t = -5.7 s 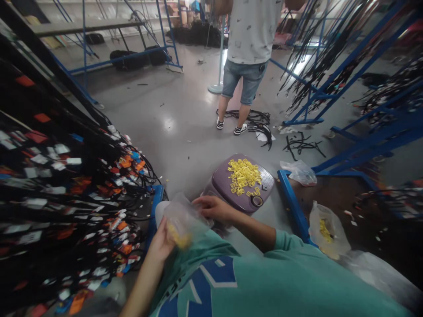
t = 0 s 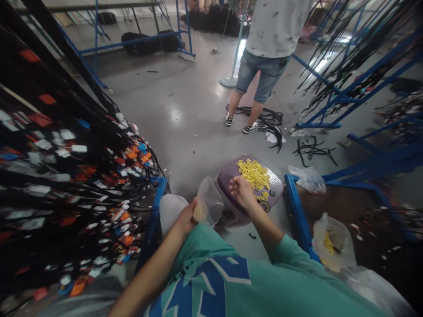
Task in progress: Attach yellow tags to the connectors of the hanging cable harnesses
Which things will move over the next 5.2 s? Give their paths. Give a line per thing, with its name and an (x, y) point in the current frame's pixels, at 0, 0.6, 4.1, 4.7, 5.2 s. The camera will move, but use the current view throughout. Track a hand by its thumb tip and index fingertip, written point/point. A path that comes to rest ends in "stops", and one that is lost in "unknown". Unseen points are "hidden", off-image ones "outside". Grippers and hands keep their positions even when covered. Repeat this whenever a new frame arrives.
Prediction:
right hand: (236, 179)/(233, 181) (233, 194)/(230, 201) unknown

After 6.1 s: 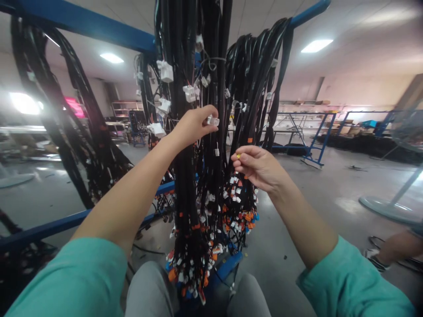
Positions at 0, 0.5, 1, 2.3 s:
small yellow tag: (238, 157) (220, 126) (214, 117) hidden
left hand: (214, 131)/(217, 121) (212, 130)/(214, 119) (213, 127)/(214, 121) (212, 131)/(211, 127)
right hand: (239, 156)/(236, 152) (220, 122)/(220, 121) (215, 113)/(214, 118) (207, 124)/(212, 125)

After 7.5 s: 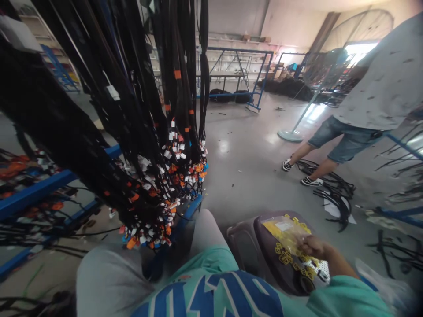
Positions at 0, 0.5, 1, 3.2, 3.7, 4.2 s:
clear plastic bag of yellow tags: (288, 236) (273, 248) (273, 248) hidden hidden hidden
small yellow tag: hidden hidden (212, 239) (191, 245) hidden hidden
right hand: (299, 242)/(305, 241) (316, 223)/(320, 233) (214, 230)/(212, 236) (188, 241)/(188, 248) unknown

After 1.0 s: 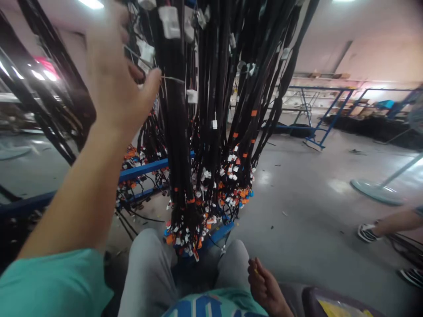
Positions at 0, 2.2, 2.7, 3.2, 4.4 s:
small yellow tag: (256, 271) (228, 265) hidden hidden hidden
left hand: (153, 79)/(125, 14) (152, 181)/(151, 182) (151, 172)/(150, 172) (184, 124)/(186, 111) (201, 94)/(211, 70)
right hand: (259, 262)/(255, 268) (228, 259)/(224, 267) unknown

